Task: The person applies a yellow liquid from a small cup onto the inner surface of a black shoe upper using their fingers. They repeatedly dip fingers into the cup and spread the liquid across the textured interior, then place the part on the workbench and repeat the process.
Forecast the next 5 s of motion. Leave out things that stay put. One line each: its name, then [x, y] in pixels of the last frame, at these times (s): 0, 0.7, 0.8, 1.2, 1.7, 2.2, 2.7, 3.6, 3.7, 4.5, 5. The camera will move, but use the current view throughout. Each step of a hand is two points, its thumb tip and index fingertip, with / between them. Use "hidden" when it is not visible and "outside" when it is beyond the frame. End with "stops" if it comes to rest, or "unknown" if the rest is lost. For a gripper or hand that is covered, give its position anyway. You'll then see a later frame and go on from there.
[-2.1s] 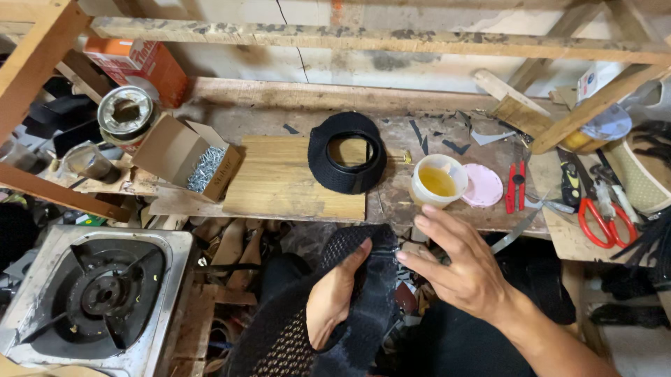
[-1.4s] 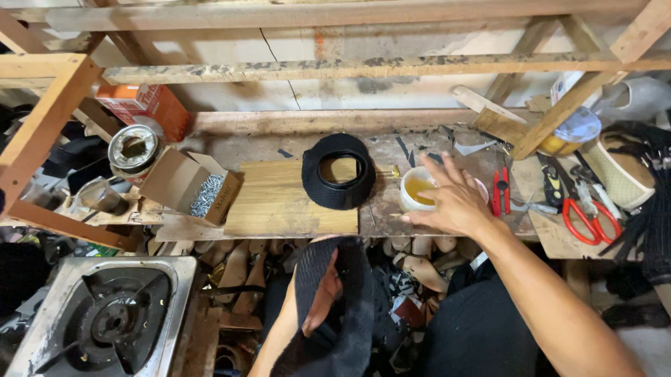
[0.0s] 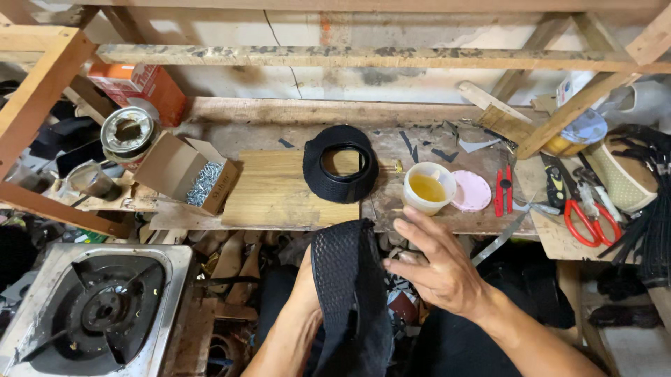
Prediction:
black mesh shoe upper: [348, 293] [349, 282] [352, 278] [354, 284] [357, 282] [361, 283] [367, 278] [350, 283] [349, 283] [364, 301] [359, 303]
left hand: [350, 244]/[360, 236] [348, 236]/[355, 234] [342, 231]/[352, 226] [342, 237]/[344, 246] [347, 235]/[350, 242] [361, 230]/[374, 232] [345, 225]/[349, 231] [369, 248]/[380, 242] [368, 247]/[379, 241] [380, 265]/[395, 262] [375, 268]/[390, 262]
right hand: [398, 260]/[382, 259] [394, 234]/[390, 211] [400, 202]/[410, 185] [412, 207]/[426, 181] [419, 238]/[409, 219] [418, 244]/[394, 237] [397, 264]/[391, 235] [424, 216]/[433, 212] [420, 243]/[419, 230] [420, 268]/[400, 252] [411, 275]/[397, 263]

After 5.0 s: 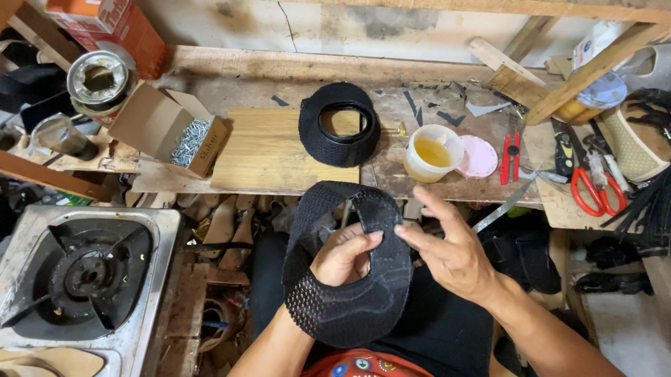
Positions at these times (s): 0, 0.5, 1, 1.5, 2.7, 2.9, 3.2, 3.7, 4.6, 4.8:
black mesh shoe upper: [359, 270] [357, 266] [355, 255] [350, 254] [362, 262] [357, 257] [355, 261] [352, 261] [358, 257] [353, 255]
left hand: [376, 235]/[392, 229] [365, 223]/[376, 220] [371, 231]/[378, 235] [368, 224]/[379, 228] [376, 235]/[390, 229] [371, 227]/[383, 225] [372, 236]/[385, 240] [367, 235]/[379, 236] [372, 234]/[388, 233] [368, 230]/[381, 234]
right hand: [414, 243]/[400, 230] [411, 246]/[401, 227] [414, 178]/[426, 151] [427, 223]/[422, 204] [423, 233]/[406, 218] [414, 247]/[405, 218] [401, 264]/[398, 219] [405, 179]/[422, 149] [419, 245]/[403, 226] [425, 252]/[406, 242]

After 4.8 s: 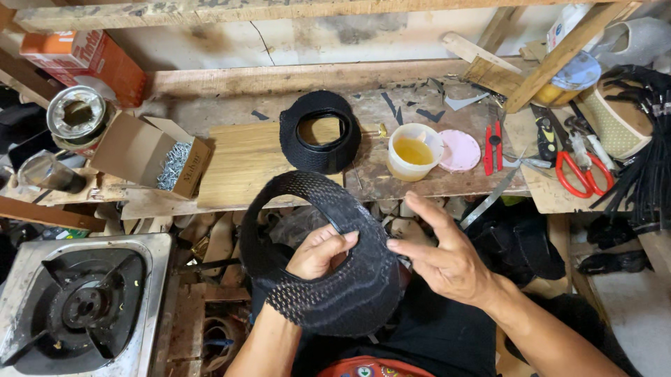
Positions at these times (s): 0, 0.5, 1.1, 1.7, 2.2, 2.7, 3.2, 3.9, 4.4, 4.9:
black mesh shoe upper: [342, 262] [343, 253] [333, 250] [338, 250] [328, 250] [322, 258] [339, 258] [333, 284] [319, 278] [320, 273]
left hand: [354, 235]/[367, 237] [354, 227]/[372, 230] [345, 226]/[358, 245] [352, 226]/[363, 248] [346, 232]/[363, 246] [342, 242]/[357, 257] [357, 249]/[373, 261] [351, 242]/[365, 247] [340, 235]/[355, 242] [344, 238]/[360, 238]
right hand: [413, 251]/[391, 243] [391, 254]/[383, 218] [404, 209]/[404, 192] [407, 228]/[390, 208] [403, 186]/[407, 168] [409, 164]/[423, 159] [409, 241]/[390, 227] [394, 215]/[390, 189] [401, 170]/[409, 151] [415, 180]/[418, 179]

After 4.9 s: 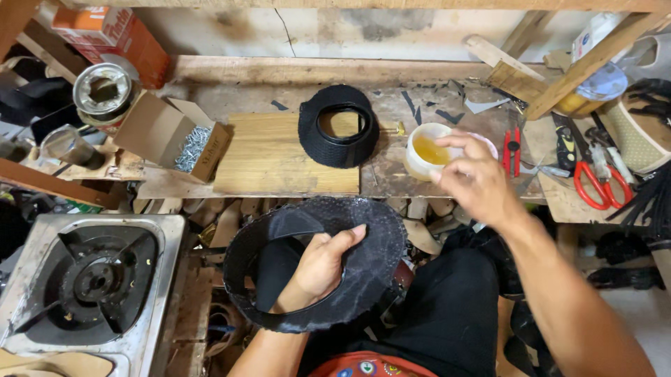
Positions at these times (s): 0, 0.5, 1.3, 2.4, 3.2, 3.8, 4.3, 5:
black mesh shoe upper: [331, 264] [342, 270] [333, 266] [353, 266] [364, 275] [357, 263] [353, 253] [367, 267]
left hand: [358, 231]/[374, 232] [373, 239]/[389, 239] [343, 226]/[361, 226] [351, 212]/[356, 203] [368, 230]/[379, 216] [360, 218]/[364, 214] [345, 207]/[341, 211] [365, 226]/[379, 209]
right hand: [432, 179]/[436, 179] [427, 222]/[402, 209] [408, 229]/[394, 204] [414, 176]/[427, 156] [421, 214]/[393, 195] [396, 224]/[393, 184] [425, 164]/[437, 157] [415, 213]/[396, 198]

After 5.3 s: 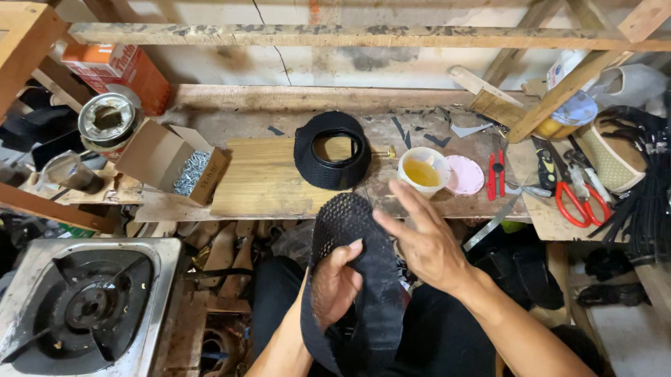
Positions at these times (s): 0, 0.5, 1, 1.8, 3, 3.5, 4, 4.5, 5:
black mesh shoe upper: [359, 285] [353, 276] [351, 278] [352, 279] [358, 280] [352, 277] [339, 275] [358, 282] [354, 279]
left hand: [354, 245]/[374, 233] [349, 228]/[356, 223] [357, 243]/[360, 233] [356, 241]/[359, 229] [366, 236]/[374, 237] [370, 250]/[368, 264] [349, 244]/[354, 260] [371, 256]/[389, 276] [366, 247]/[368, 258]
right hand: [406, 232]/[381, 214] [382, 259]/[374, 214] [405, 201]/[416, 177] [416, 215]/[415, 210] [404, 256]/[388, 247] [399, 228]/[395, 205] [415, 195]/[425, 191] [406, 252]/[386, 235] [405, 258]/[384, 248]

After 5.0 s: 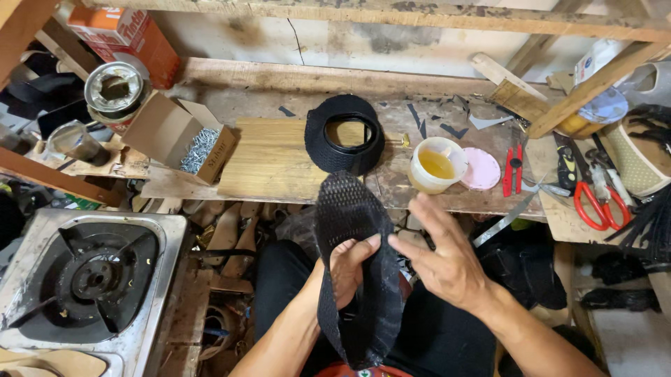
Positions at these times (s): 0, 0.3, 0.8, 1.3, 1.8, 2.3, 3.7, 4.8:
black mesh shoe upper: [361, 268] [357, 260] [330, 256] [335, 244] [343, 237] [343, 234] [345, 224] [311, 242]
left hand: [374, 237]/[376, 248] [365, 229]/[368, 239] [371, 248]/[372, 247] [351, 233]/[359, 240] [371, 235]/[388, 237] [368, 232]/[384, 234] [375, 241]/[385, 241] [360, 233]/[372, 232]
right hand: [414, 251]/[394, 239] [413, 259]/[390, 248] [400, 242]/[397, 214] [424, 177]/[433, 166] [404, 252]/[387, 235] [414, 248]/[395, 239] [416, 256]/[399, 248] [430, 190]/[440, 175]

